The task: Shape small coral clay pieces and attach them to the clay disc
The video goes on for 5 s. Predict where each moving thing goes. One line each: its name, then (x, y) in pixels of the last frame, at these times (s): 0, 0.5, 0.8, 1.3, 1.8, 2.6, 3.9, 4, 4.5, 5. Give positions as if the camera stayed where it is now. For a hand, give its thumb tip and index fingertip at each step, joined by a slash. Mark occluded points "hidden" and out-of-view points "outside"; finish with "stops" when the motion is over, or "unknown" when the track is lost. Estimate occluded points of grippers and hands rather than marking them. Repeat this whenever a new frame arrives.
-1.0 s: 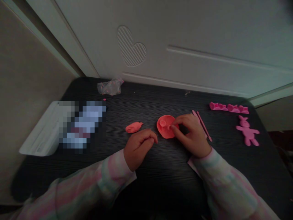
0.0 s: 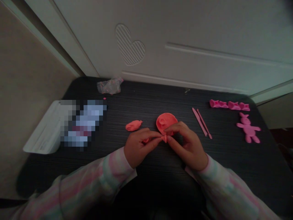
coral clay disc: (167, 124) (167, 124) (167, 124) (168, 125) (174, 128) (175, 133) (174, 133) (173, 133) (170, 130) (170, 130)
small folded coral clay piece: (164, 139) (163, 138) (164, 140) (177, 120) (184, 121) (168, 129) (170, 127) (169, 127) (172, 128) (172, 128)
left hand: (161, 140)/(164, 139) (159, 139)/(163, 135) (159, 140)/(164, 138) (164, 140)/(158, 137) (165, 131)/(162, 134) (167, 134)/(164, 139) (165, 133)/(162, 137) (165, 133)/(161, 137) (163, 132)/(161, 123) (161, 132)/(163, 127)
right hand: (168, 138)/(165, 135) (166, 139)/(164, 141) (167, 140)/(163, 137) (178, 121)/(177, 120) (184, 120)/(185, 122) (172, 129)/(170, 125) (173, 128)/(170, 125) (173, 128)/(170, 124) (181, 125)/(176, 124) (179, 128)/(178, 125)

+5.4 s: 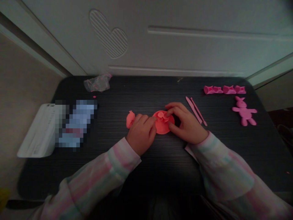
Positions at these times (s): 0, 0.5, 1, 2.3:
left hand: (155, 125)/(157, 122) (156, 125)/(159, 123) (157, 124)/(159, 114) (147, 122)/(151, 108)
right hand: (170, 123)/(167, 118) (166, 120)/(163, 117) (166, 119)/(163, 117) (178, 116)/(176, 111)

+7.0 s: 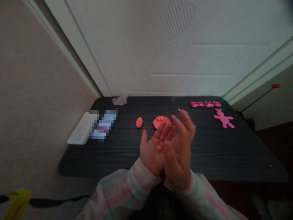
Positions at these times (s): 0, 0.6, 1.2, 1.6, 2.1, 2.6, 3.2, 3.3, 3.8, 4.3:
small round coral clay piece: (159, 148) (153, 150) (152, 149) (151, 151) (151, 152) (152, 153) (150, 150) (149, 150) (158, 146) (160, 148)
left hand: (146, 126)/(165, 122) (140, 126)/(158, 121) (135, 127)/(156, 122) (135, 129)/(156, 123) (123, 131)/(146, 111) (119, 136)/(148, 113) (120, 132)/(145, 111) (117, 137)/(142, 112) (140, 135)/(149, 127) (158, 151)/(161, 148)
right hand: (168, 140)/(174, 116) (168, 133)/(170, 120) (173, 130)/(173, 121) (153, 146)/(149, 132) (151, 152)/(143, 143) (150, 154)/(143, 144) (154, 150)/(156, 131) (156, 150)/(159, 132) (158, 147)/(157, 143) (158, 150)/(158, 147)

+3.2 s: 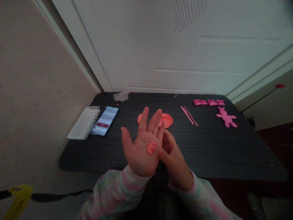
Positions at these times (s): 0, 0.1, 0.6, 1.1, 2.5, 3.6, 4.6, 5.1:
small round coral clay piece: (152, 148) (152, 148) (160, 143) (161, 146) (157, 145) (159, 147) (158, 144) (159, 143)
left hand: (122, 129)/(148, 107) (118, 133)/(145, 108) (141, 131)/(151, 124) (159, 148)/(163, 145) (157, 146)/(158, 145) (159, 149)/(160, 152) (147, 139)/(148, 136) (147, 139)/(148, 136)
right hand: (156, 148)/(158, 129) (158, 148)/(161, 129) (159, 144)/(159, 140) (160, 148)/(159, 144) (159, 150)/(156, 150) (162, 147)/(159, 144) (160, 140)/(164, 142) (158, 139)/(163, 141)

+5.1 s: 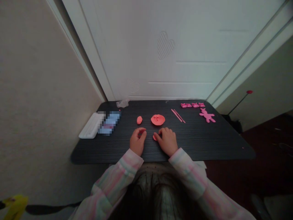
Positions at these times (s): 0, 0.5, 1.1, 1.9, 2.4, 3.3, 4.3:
left hand: (145, 132)/(146, 130) (148, 137)/(152, 135) (155, 145)/(156, 138) (154, 143)/(154, 137) (153, 143)/(153, 138) (148, 138)/(149, 137) (153, 144)/(154, 137)

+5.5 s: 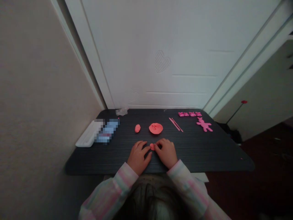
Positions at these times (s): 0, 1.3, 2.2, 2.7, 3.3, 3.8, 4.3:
left hand: (152, 152)/(153, 147) (150, 152)/(152, 149) (145, 147)/(147, 146) (145, 147)/(148, 146) (146, 147)/(148, 145) (146, 148)/(148, 145) (150, 150)/(152, 142)
right hand: (156, 144)/(157, 148) (154, 142)/(157, 144) (152, 143)/(157, 143) (153, 141)/(158, 143) stops

